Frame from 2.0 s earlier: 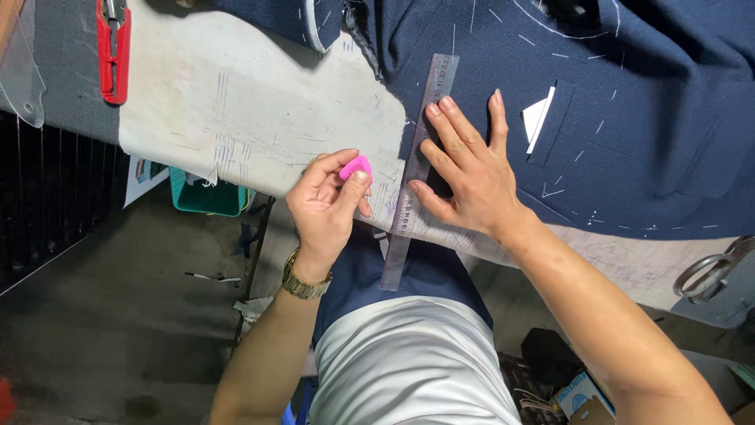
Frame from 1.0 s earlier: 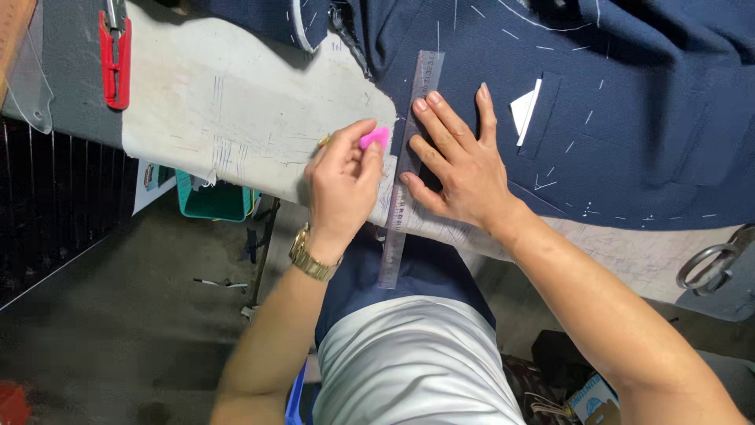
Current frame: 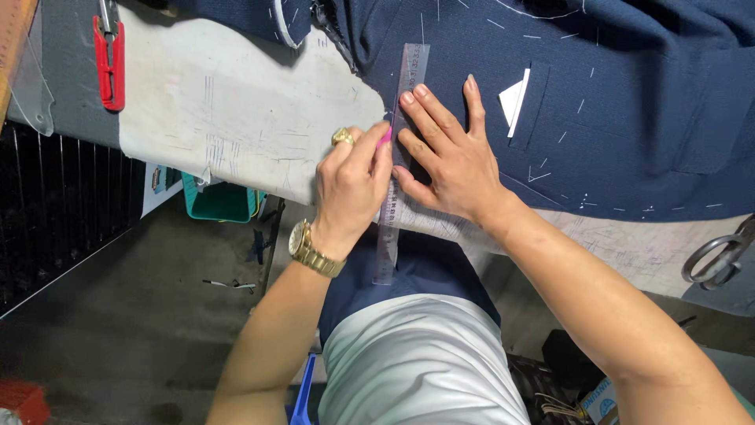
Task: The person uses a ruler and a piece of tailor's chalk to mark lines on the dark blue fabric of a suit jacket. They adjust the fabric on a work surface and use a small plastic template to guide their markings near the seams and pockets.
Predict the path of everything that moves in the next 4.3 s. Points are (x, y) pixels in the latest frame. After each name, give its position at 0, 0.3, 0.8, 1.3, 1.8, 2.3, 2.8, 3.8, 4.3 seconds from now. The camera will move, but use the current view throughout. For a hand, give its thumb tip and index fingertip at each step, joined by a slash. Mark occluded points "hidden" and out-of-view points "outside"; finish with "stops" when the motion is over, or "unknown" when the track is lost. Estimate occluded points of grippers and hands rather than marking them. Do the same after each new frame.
clear plastic ruler: (398, 164) (397, 166) (328, 194) (361, 252) (258, 190) (292, 187) (254, 181) (267, 107) (262, 106)
pink tailor's chalk: (386, 136) (367, 198) (313, 244) (298, 278) (321, 206) (397, 182) (400, 164) (395, 173) (396, 171)
left hand: (385, 141)/(387, 124) (367, 202)/(365, 189) (316, 248)/(307, 238) (299, 282)/(293, 263) (223, 205)/(209, 175) (324, 136)/(330, 124) (300, 134)/(299, 130) (368, 107)/(376, 106) (368, 100)/(377, 100)
right hand: (391, 166)/(402, 137) (391, 166)/(405, 138) (323, 234)/(312, 216) (310, 280)/(316, 269) (314, 219)/(324, 229) (389, 183)/(377, 182) (394, 166)/(389, 161) (385, 174)/(389, 174) (390, 175)/(391, 162)

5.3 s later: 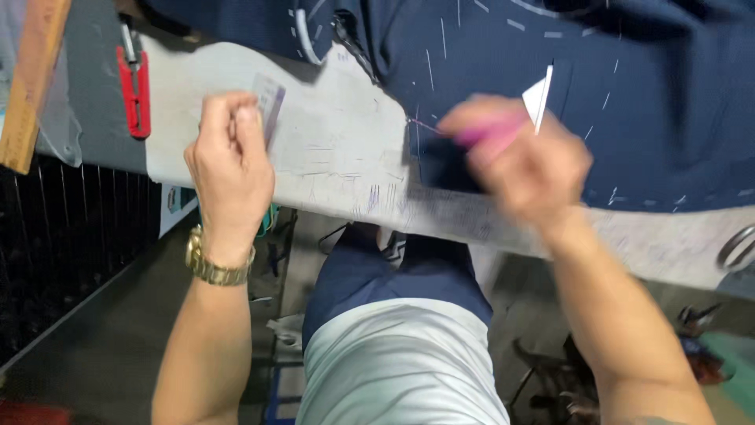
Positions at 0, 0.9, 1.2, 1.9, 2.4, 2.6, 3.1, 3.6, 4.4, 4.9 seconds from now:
clear plastic ruler: (242, 171) (393, 191) (396, 187) (401, 181) (402, 180) (399, 183) (400, 185) (403, 194) (403, 200) (402, 200)
pink tailor's chalk: (486, 132) (574, 120) (522, 99) (514, 97) (503, 102) (499, 99) (539, 89) (527, 129) (504, 107) (501, 105)
navy blue suit jacket: (531, 65) (611, 25) (604, 28) (604, 28) (604, 28) (604, 28) (605, 24) (611, 19) outside outside
left hand: (250, 115)/(259, 111) (455, 125)/(461, 99) (453, 126)/(460, 98) (457, 122)/(461, 94) (457, 122)/(462, 94) (456, 122)/(461, 94) (457, 122)/(461, 94) (454, 125)/(457, 100) (450, 136)/(454, 109) (450, 136)/(454, 109)
right hand: (482, 148)/(455, 133) (559, 126)/(560, 133) (517, 109)/(518, 109) (518, 111)/(526, 83) (506, 109)/(512, 85) (504, 106)/(506, 85) (535, 96)/(533, 86) (525, 130)/(523, 126) (506, 116)/(501, 104) (502, 113)/(498, 98)

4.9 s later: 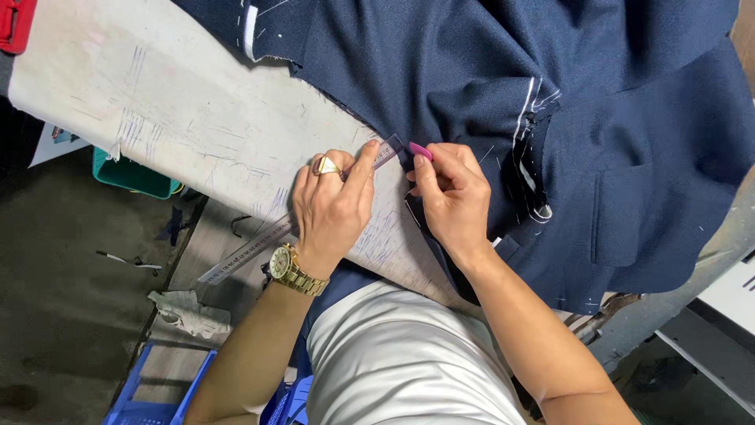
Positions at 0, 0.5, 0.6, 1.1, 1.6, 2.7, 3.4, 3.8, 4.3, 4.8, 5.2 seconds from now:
clear plastic ruler: (303, 213) (298, 221) (298, 226) (295, 224) (300, 220) (297, 225) (299, 225) (298, 229) (299, 221) stops
pink tailor's chalk: (421, 151) (414, 146) (416, 150) (422, 158) (412, 142) (414, 130) (402, 131) (400, 132) (401, 114) (391, 114) (388, 112)
navy blue suit jacket: (507, 116) (507, 116) (507, 116) (536, 75) (523, 71) (501, 64) stops
left hand: (367, 165)/(376, 141) (369, 166)/(377, 144) (370, 168)/(377, 145) (361, 149)/(364, 125) (354, 151)/(352, 125) (357, 160)/(358, 136) (357, 161)/(359, 137) (357, 162)/(360, 140) (337, 153)/(332, 128) stops
right hand: (420, 159)/(420, 145) (413, 152)/(412, 143) (417, 158)/(413, 151) (420, 162)/(421, 153) (421, 148)/(416, 140) (416, 138)/(422, 118) (405, 137)/(410, 120) (404, 138)/(406, 122) (401, 122)/(403, 105) (394, 121)/(395, 106) (392, 120)/(391, 109)

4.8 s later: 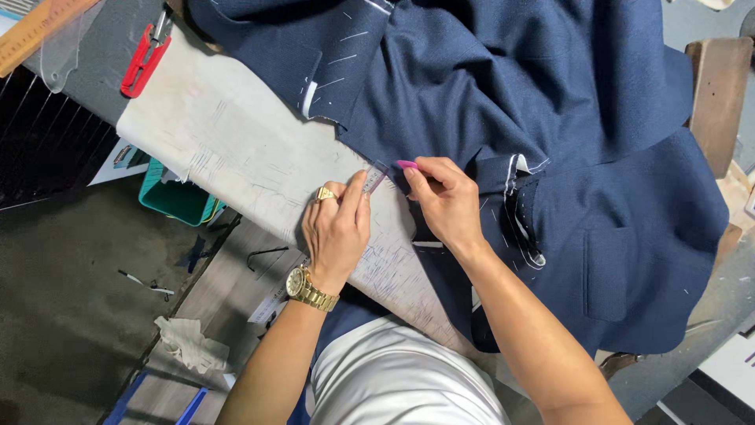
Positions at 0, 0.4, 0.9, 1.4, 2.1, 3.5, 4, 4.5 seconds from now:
clear plastic ruler: (321, 244) (320, 242) (321, 240) (321, 240) (317, 242) (310, 234) stops
pink tailor's chalk: (407, 165) (405, 164) (402, 164) (398, 163) (391, 153) (392, 153) (391, 153) (385, 154)
left hand: (363, 193)/(364, 172) (363, 192)/(363, 171) (362, 191)/(364, 169) (362, 191)/(364, 169) (360, 188)/(359, 167) (352, 182)/(351, 160) stops
right hand: (409, 171)/(411, 159) (407, 170)/(408, 162) (406, 171)/(410, 157) (405, 168)/(410, 153) (395, 160)/(397, 148) (396, 161)/(401, 146) (395, 160)/(400, 145) (388, 160)/(391, 147)

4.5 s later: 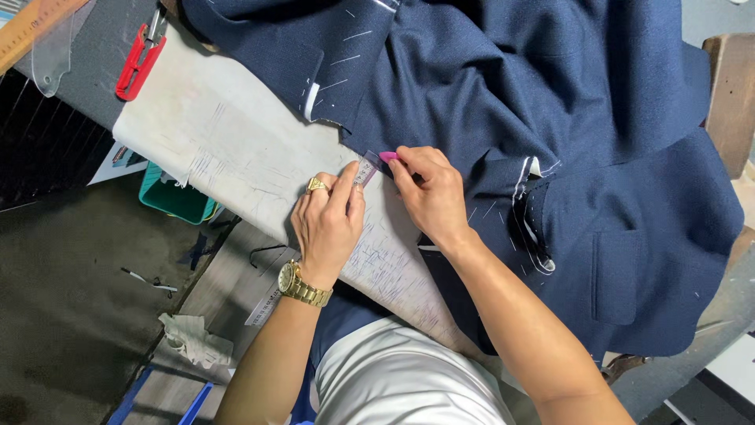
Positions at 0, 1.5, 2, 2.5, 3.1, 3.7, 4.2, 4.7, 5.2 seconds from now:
clear plastic ruler: (314, 240) (306, 240) (298, 239) (295, 238) (294, 238) (294, 238) (294, 239) (286, 230) (290, 222)
pink tailor's chalk: (389, 156) (424, 183) (414, 187) (410, 186) (409, 188) (406, 187) (401, 186) (407, 170) (406, 172)
left hand: (355, 186)/(356, 164) (360, 196)/(364, 175) (362, 202)/(370, 183) (361, 202)/(371, 182) (359, 203)/(371, 184) (358, 203)/(370, 184) (359, 202)/(370, 184) (349, 192)/(360, 174) (349, 187)/(359, 168)
right hand: (393, 162)/(396, 149) (420, 189)/(423, 181) (414, 195)/(414, 189) (411, 194)/(418, 180) (410, 195)/(418, 179) (410, 195)/(418, 179) (405, 193)/(412, 178) (407, 178)/(413, 164) (408, 179)/(414, 166)

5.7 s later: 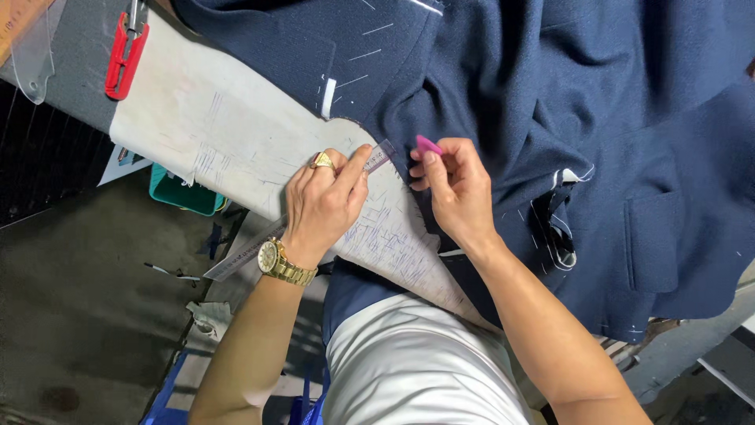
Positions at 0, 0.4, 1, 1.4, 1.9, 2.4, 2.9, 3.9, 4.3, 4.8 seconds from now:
clear plastic ruler: (300, 211) (300, 210) (301, 210) (301, 209) (298, 212) (286, 202) stops
pink tailor's chalk: (428, 146) (423, 151) (414, 151) (413, 150) (410, 155) (404, 141) (400, 143) (396, 137) (393, 138) (385, 118)
left hand: (360, 170)/(369, 148) (359, 170)/(369, 149) (358, 171)/(367, 149) (358, 171)/(368, 149) (359, 171)/(368, 149) (345, 155)/(353, 133) (345, 156)/(351, 134) (348, 154)/(353, 131) (347, 154)/(353, 131) (332, 145)/(332, 119)
right hand: (426, 155)/(425, 150) (422, 156)/(419, 151) (417, 160)/(422, 145) (417, 157)/(429, 137) (413, 158)/(417, 139) (402, 149)/(414, 128) (403, 150)/(414, 130) (401, 144)/(408, 123) (398, 142)/(398, 126) (392, 125)/(400, 102)

